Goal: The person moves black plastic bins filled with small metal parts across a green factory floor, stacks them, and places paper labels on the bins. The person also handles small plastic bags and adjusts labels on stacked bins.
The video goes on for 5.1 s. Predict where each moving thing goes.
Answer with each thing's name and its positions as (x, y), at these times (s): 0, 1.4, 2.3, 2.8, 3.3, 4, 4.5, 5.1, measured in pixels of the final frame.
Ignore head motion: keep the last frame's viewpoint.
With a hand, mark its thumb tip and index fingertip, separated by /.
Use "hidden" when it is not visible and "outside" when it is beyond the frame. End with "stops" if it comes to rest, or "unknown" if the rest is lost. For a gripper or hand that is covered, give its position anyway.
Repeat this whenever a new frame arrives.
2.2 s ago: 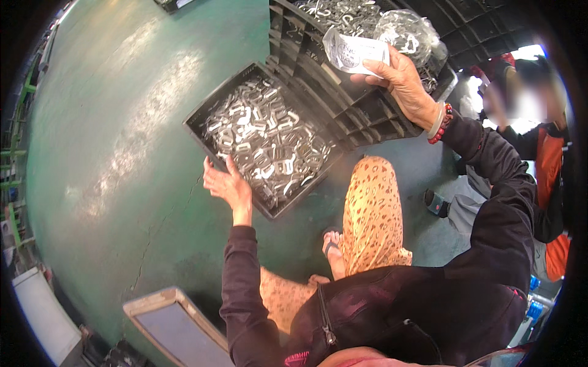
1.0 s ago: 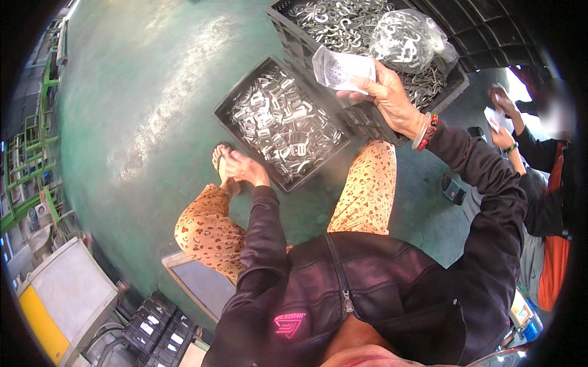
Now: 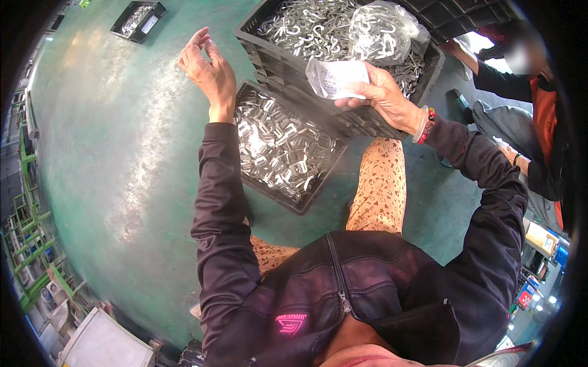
stack of white paper labels: (337, 79) (333, 77) (334, 79) (331, 80) (330, 79) (328, 78) (329, 75) (399, 32)
stamped white paper label: hidden hidden hidden hidden hidden (256, 89) (277, 74) hidden
left hand: (209, 41)/(209, 32) (316, 71)/(297, 68) (310, 72)/(305, 60) (311, 78)/(298, 70) (302, 79)/(289, 79) (255, 95)/(228, 91) (264, 79)/(267, 77) outside
right hand: (350, 81)/(337, 72) (346, 81)/(331, 70) (343, 79)/(330, 69) (343, 79)/(328, 71) (351, 72)/(327, 69) (350, 83)/(336, 69) (348, 87)/(325, 77) (395, 43)/(395, 35)

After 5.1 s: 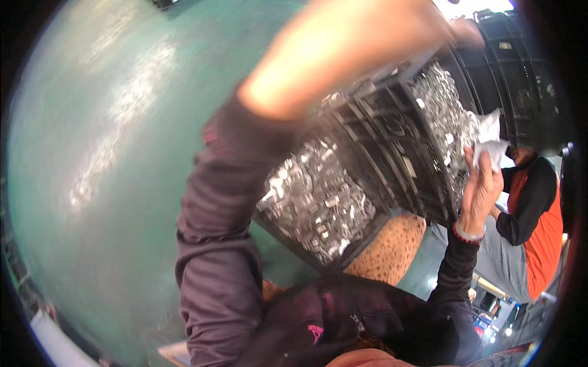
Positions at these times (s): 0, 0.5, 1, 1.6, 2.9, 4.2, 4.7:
stack of white paper labels: (489, 147) (491, 185) (494, 189) hidden hidden hidden (476, 159)
white paper bin label: hidden (369, 84) (381, 97) (383, 102) (385, 103) (381, 101) (365, 96)
left hand: (460, 39)/(449, 29) (351, 86)/(356, 86) (376, 89)/(384, 79) (374, 93)/(375, 86) (373, 97)/(372, 89) (369, 98)/(371, 87) (363, 94)/(369, 81)
right hand: (484, 156)/(482, 144) (483, 197)/(484, 191) (484, 200)/(485, 193) (486, 203)/(484, 196) (496, 211)/(493, 202) (489, 201)/(487, 196) (467, 168)/(467, 165)

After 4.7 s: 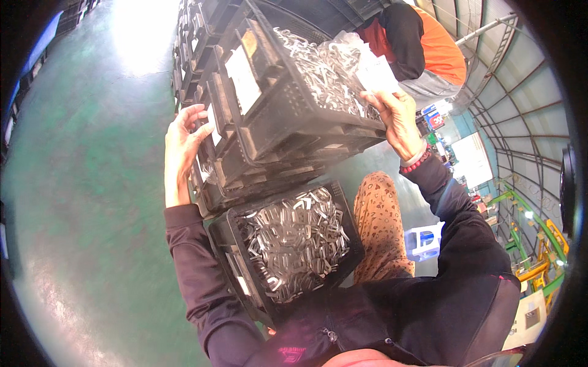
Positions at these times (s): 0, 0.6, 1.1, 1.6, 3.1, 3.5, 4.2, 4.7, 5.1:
stack of white paper labels: (379, 75) (369, 78) (369, 77) (382, 73) (368, 84) (379, 71) hidden hidden hidden
white paper bin label: (214, 125) (207, 133) (206, 133) (219, 113) (370, 76) hidden hidden hidden hidden
left hand: (211, 125)/(202, 106) (201, 107)/(201, 104) (200, 107)/(195, 110) (203, 105)/(200, 108) (368, 77)/(356, 66) (371, 87)/(373, 72) (199, 141)/(197, 127) (203, 132)/(201, 125) (198, 135)/(197, 133)
right hand: (380, 90)/(374, 86) (375, 93)/(365, 88) (376, 92)/(367, 90) (389, 88)/(385, 88) (378, 87)/(359, 77) (373, 78)/(364, 74) (415, 88)/(406, 79) (423, 103)/(423, 88) (420, 100)/(421, 84)

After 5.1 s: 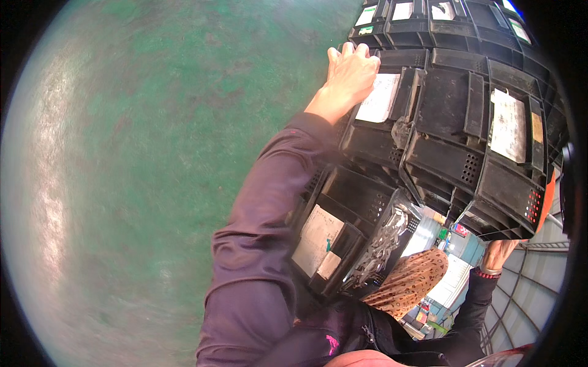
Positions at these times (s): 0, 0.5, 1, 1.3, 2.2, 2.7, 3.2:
white paper bin label: (379, 97) (375, 97) (375, 97) (376, 98) (374, 96) (372, 100) (406, 147)
left hand: (369, 73)/(368, 71) (375, 79)/(376, 71) (378, 81)/(373, 72) (385, 85)/(383, 73) (371, 87)/(375, 83) (343, 122)/(359, 118) (392, 132)/(386, 96)
right hand: (505, 224)/(514, 215) (507, 222)/(513, 212) (508, 221)/(513, 211) (510, 221)/(514, 211) (513, 208)/(512, 196) (508, 211)/(511, 198) (513, 198)/(511, 188)

